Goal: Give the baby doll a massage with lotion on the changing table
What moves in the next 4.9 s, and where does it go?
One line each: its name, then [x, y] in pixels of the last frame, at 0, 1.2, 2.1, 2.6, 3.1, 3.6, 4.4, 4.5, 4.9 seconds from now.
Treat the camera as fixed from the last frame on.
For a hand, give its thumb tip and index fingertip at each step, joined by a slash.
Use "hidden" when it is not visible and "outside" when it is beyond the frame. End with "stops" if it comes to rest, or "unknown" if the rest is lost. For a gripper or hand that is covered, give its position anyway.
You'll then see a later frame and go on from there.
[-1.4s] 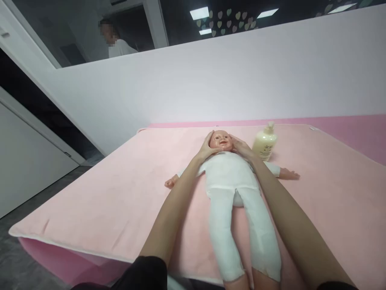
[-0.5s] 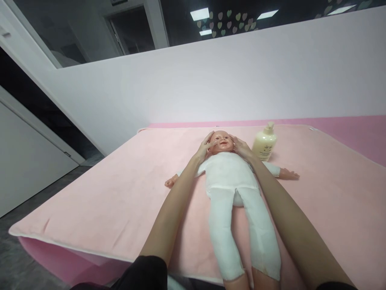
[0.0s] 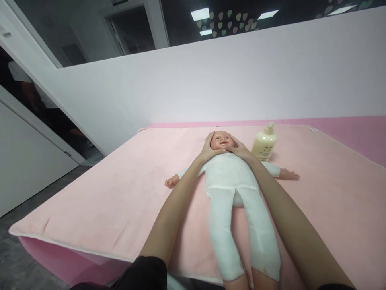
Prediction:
left hand: [226, 152]/[214, 131] [264, 129]/[278, 136] [262, 138]/[266, 140] [248, 175]/[252, 180] [241, 178]/[242, 173] [225, 168]/[224, 159] [216, 165]/[217, 157] [217, 165]/[217, 156] [222, 167]/[213, 158]
right hand: [224, 146]/[228, 134] [280, 105]/[272, 112] [269, 118]/[260, 127] [303, 110]/[284, 118] [232, 158]/[228, 160] [237, 161]/[227, 162] [218, 169]/[227, 156] [219, 165]/[232, 153] [229, 158]/[246, 154]

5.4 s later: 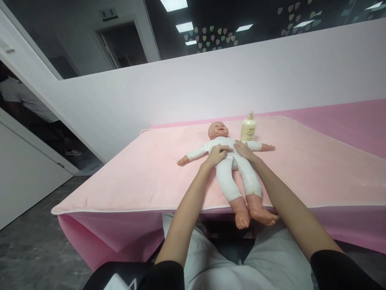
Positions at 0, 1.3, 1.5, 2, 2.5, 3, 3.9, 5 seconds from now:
left hand: [223, 152]/[233, 150] [217, 146]/[217, 141] [216, 148]/[220, 142] [228, 154]/[234, 155] [226, 147]/[223, 141] [216, 145]/[215, 140] [216, 146]/[216, 140] [224, 147]/[224, 141]
right hand: [234, 144]/[234, 142] [221, 143]/[231, 137] [227, 141]/[237, 139] [237, 142]/[232, 143] [234, 142]/[231, 142] [224, 152]/[219, 153] [222, 143]/[231, 138] [227, 145]/[224, 148]

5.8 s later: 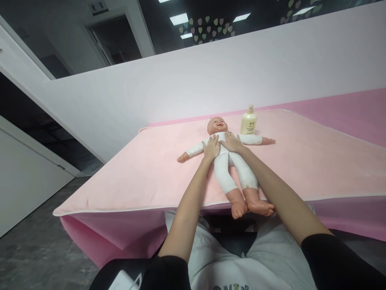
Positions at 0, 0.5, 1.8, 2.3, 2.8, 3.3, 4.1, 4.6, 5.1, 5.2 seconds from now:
left hand: [218, 142]/[219, 135] [213, 142]/[204, 139] [204, 147]/[191, 144] [202, 148]/[193, 144] [196, 146]/[194, 148] [189, 144]/[190, 147] unknown
right hand: [220, 140]/[226, 133] [229, 136]/[239, 134] [241, 137]/[252, 140] [246, 134]/[254, 139] unknown

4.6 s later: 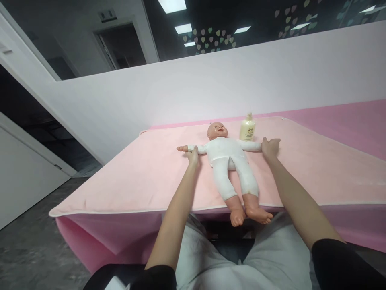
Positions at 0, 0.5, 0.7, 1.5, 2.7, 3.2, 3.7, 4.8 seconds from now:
left hand: [194, 146]/[189, 145] [209, 149]/[210, 139] [210, 149]/[212, 140] [196, 146]/[180, 146] [207, 151]/[215, 139] unknown
right hand: [265, 139]/[274, 140] [242, 144]/[250, 129] [237, 146]/[232, 133] [253, 141]/[267, 141] [236, 145]/[230, 136] [255, 138]/[270, 134] [255, 139]/[271, 136] [237, 145]/[230, 136]

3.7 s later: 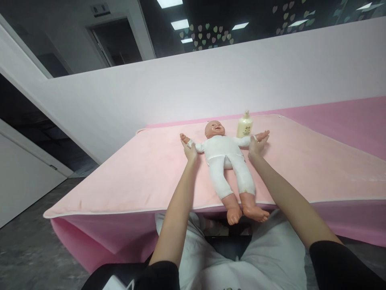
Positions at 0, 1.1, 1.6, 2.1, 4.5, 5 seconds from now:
left hand: [193, 143]/[180, 137] [207, 147]/[213, 137] [202, 140]/[198, 134] [193, 142]/[184, 138] unknown
right hand: [253, 137]/[268, 134] [234, 143]/[227, 134] [249, 135]/[259, 128] [254, 137]/[267, 131] [240, 142]/[253, 127] [253, 137]/[253, 135]

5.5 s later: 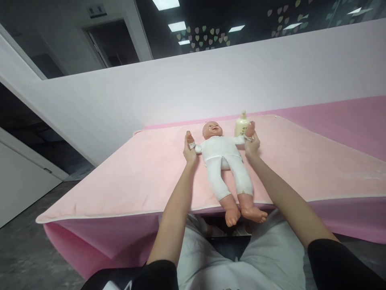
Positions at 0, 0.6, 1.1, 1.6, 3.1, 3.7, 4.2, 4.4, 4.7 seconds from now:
left hand: [194, 146]/[186, 136] [204, 149]/[208, 139] [195, 145]/[182, 141] [194, 147]/[187, 136] [202, 149]/[201, 137] [203, 149]/[204, 139] [197, 146]/[192, 141] [195, 145]/[180, 140] [203, 149]/[204, 138]
right hand: [247, 138]/[250, 128] [234, 144]/[228, 137] [242, 139]/[251, 133] [243, 141]/[245, 129] [238, 142]/[238, 133] [232, 145]/[232, 138] [242, 139]/[247, 137] unknown

